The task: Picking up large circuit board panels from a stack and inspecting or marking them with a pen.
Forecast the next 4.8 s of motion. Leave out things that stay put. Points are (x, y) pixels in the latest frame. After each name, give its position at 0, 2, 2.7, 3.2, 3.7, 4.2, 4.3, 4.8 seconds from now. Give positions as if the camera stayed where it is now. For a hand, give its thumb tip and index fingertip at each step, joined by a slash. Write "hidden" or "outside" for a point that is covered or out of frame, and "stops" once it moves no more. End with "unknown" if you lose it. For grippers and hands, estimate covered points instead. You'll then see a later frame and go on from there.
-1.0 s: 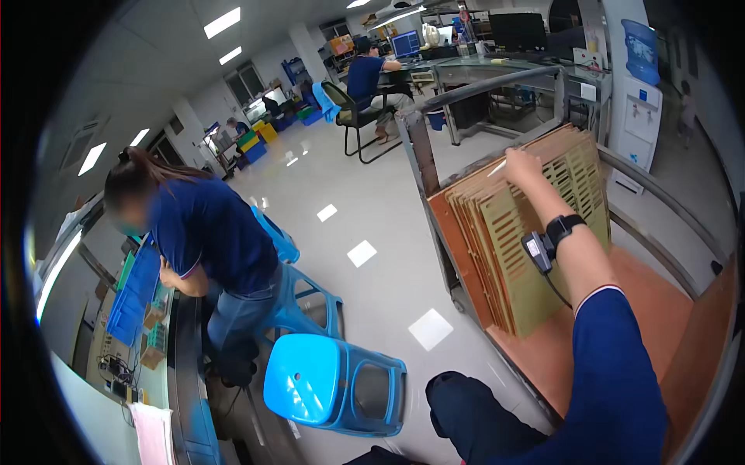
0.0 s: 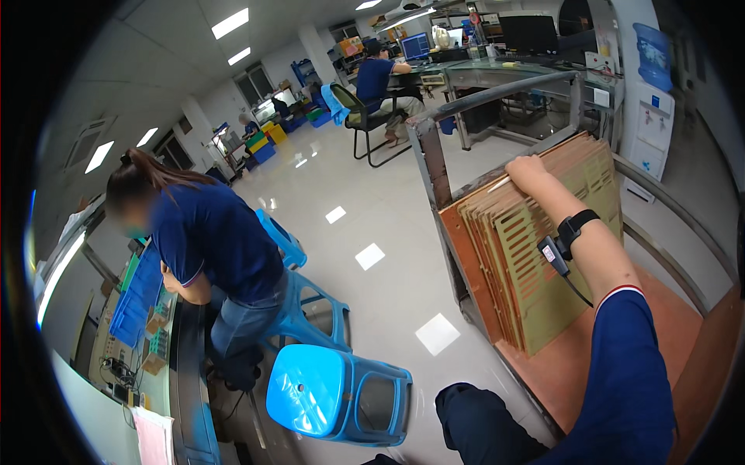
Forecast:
right hand: (516, 174)/(515, 174) (439, 414)/(440, 419) outside outside unknown

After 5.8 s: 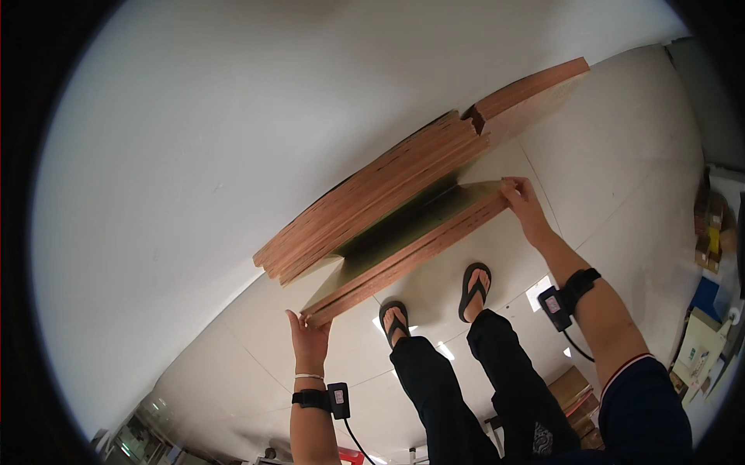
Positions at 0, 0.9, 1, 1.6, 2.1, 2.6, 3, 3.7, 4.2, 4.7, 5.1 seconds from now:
stack of green circuit board panels: (407, 250) (422, 302) (421, 311) (411, 337) (414, 389) (412, 414) (417, 413) (416, 400) (402, 401) outside outside
green circuit board panel with copper traces: hidden (423, 291) (424, 303) (421, 338) (418, 390) (412, 411) (416, 405) (414, 384) (400, 382) (367, 453) outside
left hand: (289, 311)/(308, 308) (330, 318)/(341, 328) (329, 315)/(334, 326) (369, 294)/(348, 293) (453, 352)/(438, 340) (454, 387)/(447, 376) (461, 382)/(455, 373) (472, 357)/(464, 345) (467, 359)/(460, 345) (434, 443)/(429, 431) outside/(412, 464)
right hand: (509, 180)/(507, 177) (507, 269)/(509, 281) (507, 300)/(507, 310) (446, 381)/(434, 384) (396, 424)/(386, 418) (383, 436)/(375, 428) (381, 427)/(370, 420) (388, 409)/(376, 400) (372, 403)/(363, 394) (332, 464)/(322, 455) outside

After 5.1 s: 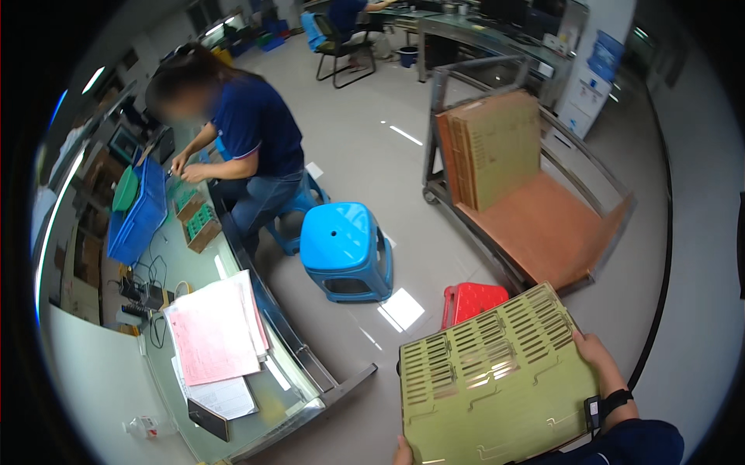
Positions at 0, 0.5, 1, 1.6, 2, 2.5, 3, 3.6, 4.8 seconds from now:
white pen-like tool: hidden hidden hidden hidden hidden (472, 99) (473, 112) (446, 172) (459, 241)
stack of green circuit board panels: (495, 386) (424, 263) (345, 210) (356, 229) (381, 214) (373, 223) (375, 220) (344, 213) (344, 213)
green circuit board panel with copper traces: (495, 384) (437, 283) (356, 231) (357, 233) (359, 234) (354, 238) (359, 235) (389, 241) (398, 239)
left hand: (393, 419)/(405, 425) (352, 360)/(373, 367) (321, 311)/(335, 315) (331, 315)/(337, 318) (358, 322)/(347, 327) (349, 327)/(344, 328) (341, 320)/(345, 335) (407, 317)/(415, 321) (397, 316)/(408, 314)
right hand: (575, 331)/(579, 343) (507, 218)/(517, 231) (390, 169)/(400, 179) (386, 172)/(389, 178) (480, 103)/(476, 98) (487, 98)/(486, 96) (469, 123)/(463, 130) (439, 173)/(436, 170) (451, 251)/(446, 250)

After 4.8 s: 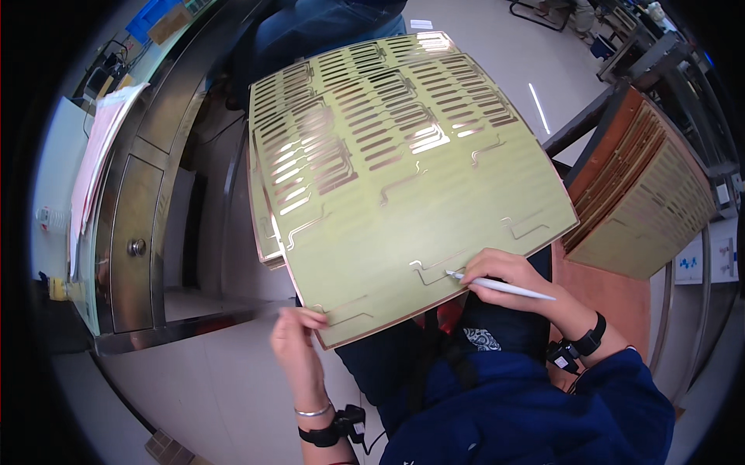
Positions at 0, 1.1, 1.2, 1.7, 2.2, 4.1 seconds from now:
white pen-like tool: (501, 286) (486, 292) (486, 293) (500, 307) (497, 306) (500, 281)
green circuit board panel with copper traces: (407, 192) (408, 194) (410, 194) (407, 194) (408, 195) (391, 212)
left hand: (298, 312)/(319, 320) (300, 298)/(318, 303) (300, 298)/(318, 302) (300, 299)/(316, 299) (301, 298)/(318, 298) (270, 312)/(283, 320)
right hand: (474, 288)/(467, 280) (464, 286)/(457, 278) (464, 286)/(457, 279) (479, 305)/(469, 300) (478, 302)/(469, 299) (477, 273)/(474, 267)

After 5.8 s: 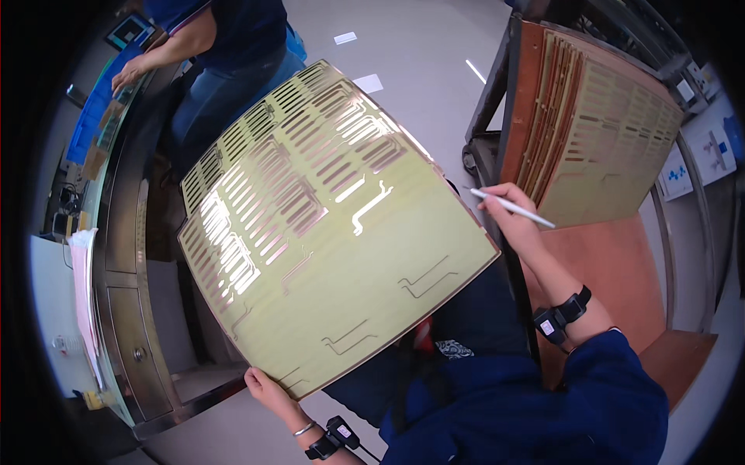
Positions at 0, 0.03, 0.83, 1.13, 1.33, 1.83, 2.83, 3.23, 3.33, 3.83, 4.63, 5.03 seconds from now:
white pen-like tool: (512, 207) (510, 211) (517, 217) (504, 197) (501, 195) (513, 197) (332, 235) (334, 236) (335, 236) (353, 229) (355, 238) (440, 174)
green circuit board panel with copper traces: (335, 232) (336, 232) (341, 246) (339, 248) (339, 251) (345, 263) (339, 265) (336, 265) (336, 264) stops
left hand: (252, 368)/(259, 367) (252, 368)/(259, 367) (268, 372)/(279, 372) (270, 372)/(284, 371) (271, 375)/(283, 371) (285, 384)/(299, 383) (264, 342)/(271, 337) stops
right hand: (487, 199)/(483, 194) (485, 203)/(482, 197) (495, 200)/(486, 196) (483, 178)/(475, 179) (479, 177)/(473, 178) (489, 177)/(484, 174) (319, 235)/(305, 231) (320, 235)/(306, 231) (321, 236)/(307, 231) (335, 229)/(321, 225) (337, 236)/(323, 233) (410, 160)/(400, 151)

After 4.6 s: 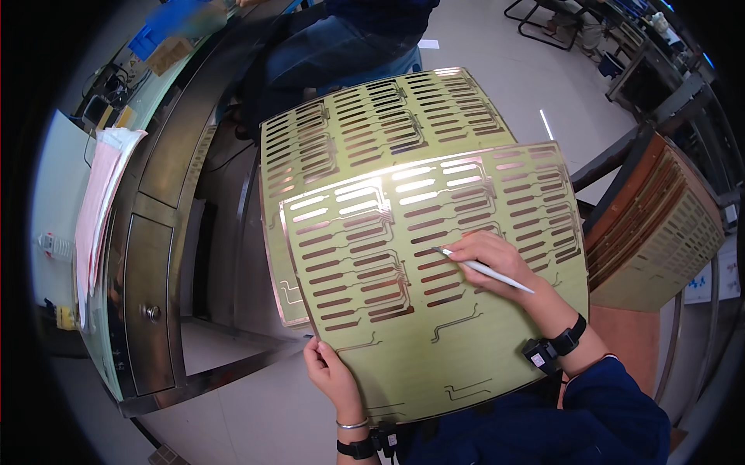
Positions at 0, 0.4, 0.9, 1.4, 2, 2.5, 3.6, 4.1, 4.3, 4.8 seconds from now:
white pen-like tool: (487, 271) (572, 241) (598, 238) (624, 220) (610, 277) (610, 286) (578, 258) (597, 263) (594, 264) (593, 211)
green circuit board panel with copper traces: (436, 282) (433, 277) (459, 275) (493, 281) (417, 229) (446, 293) (438, 299) (442, 276) (434, 276) (431, 263)
left hand: (322, 343)/(327, 338) (317, 340)/(325, 337) (310, 332)/(318, 331) (276, 360)/(296, 322) (356, 358)/(341, 319) (354, 337)/(351, 315) (350, 391)/(360, 377) (365, 377)/(378, 372) (361, 381)/(374, 380) (353, 379)/(367, 380)
right hand: (463, 261)/(457, 255) (554, 219)/(547, 206) (583, 222)/(575, 216) (600, 197)/(589, 193) (592, 256)/(577, 242) (591, 268)/(580, 269) (576, 237)/(579, 218) (586, 247)/(586, 231) (588, 242)/(587, 226) (582, 195)/(578, 180)

